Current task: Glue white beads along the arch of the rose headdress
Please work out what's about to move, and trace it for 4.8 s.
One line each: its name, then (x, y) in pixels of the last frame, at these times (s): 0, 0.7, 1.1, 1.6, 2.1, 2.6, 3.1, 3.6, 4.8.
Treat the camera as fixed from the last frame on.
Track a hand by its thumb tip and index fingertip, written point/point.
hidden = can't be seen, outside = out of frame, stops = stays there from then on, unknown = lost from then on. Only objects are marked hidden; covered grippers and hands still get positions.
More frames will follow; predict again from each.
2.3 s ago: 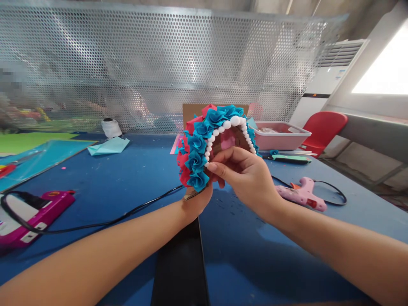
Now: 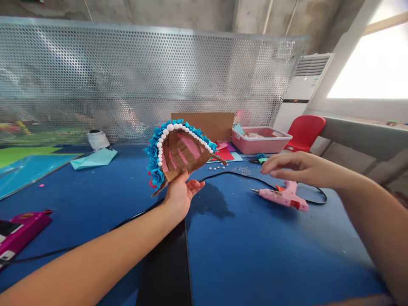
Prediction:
rose headdress with white beads: (180, 151) (179, 150) (163, 146) (174, 137) (172, 136) (169, 140) (170, 140) (168, 141) (155, 135)
pink hot glue gun: (285, 196) (271, 181) (257, 153) (245, 144) (228, 154) (218, 156) (218, 155) (215, 153) (208, 136)
long clear glue stick: hidden (280, 151) (280, 151) (280, 151) (280, 151) hidden hidden hidden (228, 157)
left hand: (187, 171)/(188, 170) (186, 167)/(189, 169) (182, 158)/(189, 152) (194, 150)/(208, 152) (186, 149)/(197, 159) (181, 152)/(191, 160) (183, 153)/(192, 161) (183, 154)/(188, 160) (177, 144)/(187, 151)
right hand: (271, 178)/(266, 180) (279, 185)/(269, 181) (250, 172)/(247, 163) (222, 155)/(210, 157) unknown

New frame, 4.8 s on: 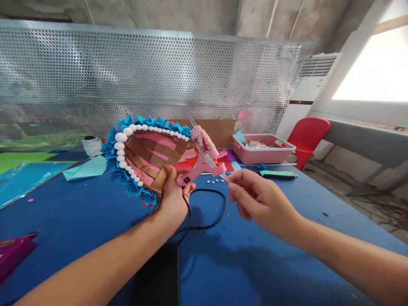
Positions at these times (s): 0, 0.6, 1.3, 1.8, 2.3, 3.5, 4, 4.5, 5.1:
rose headdress with white beads: (147, 156) (148, 156) (152, 159) (155, 160) (160, 161) (193, 169) (202, 172) stops
pink hot glue gun: (205, 158) (204, 159) (203, 162) (204, 161) (210, 164) (248, 221) (241, 230) (239, 233) (239, 234)
long clear glue stick: (227, 180) (283, 249) (276, 248) (273, 248) (247, 208) (343, 267) (316, 273) (316, 277) (317, 279)
left hand: (171, 163)/(182, 175) (170, 160)/(183, 176) (172, 166)/(183, 182) (171, 167)/(181, 181) (177, 169)/(185, 184) (192, 184)/(196, 181) (201, 189)/(202, 188) (194, 188)/(206, 189) (195, 187)/(206, 183)
right hand: (230, 186)/(229, 190) (222, 183)/(222, 187) (219, 178)/(225, 167) (219, 183)/(230, 166) (197, 176)/(196, 178) (238, 236)/(245, 241) (239, 232)/(241, 240) (238, 234)/(241, 241) (239, 236)/(241, 242)

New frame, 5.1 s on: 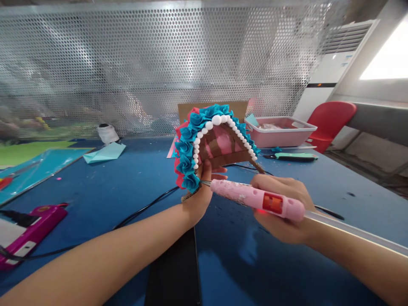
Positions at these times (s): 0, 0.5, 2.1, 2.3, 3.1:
rose headdress with white beads: (214, 143) (212, 142) (203, 142) (188, 141) (191, 143)
pink hot glue gun: (258, 198) (258, 199) (289, 195) (326, 140) hidden
long clear glue stick: (354, 231) (354, 235) (384, 233) outside hidden
left hand: (209, 158)/(219, 157) (209, 159)/(220, 161) (202, 156)/(210, 159) (194, 156)/(203, 158) (196, 157)/(204, 160)
right hand: (258, 201)/(260, 205) (259, 201)/(267, 207) (276, 188)/(273, 189) (302, 155)/(301, 156) unknown

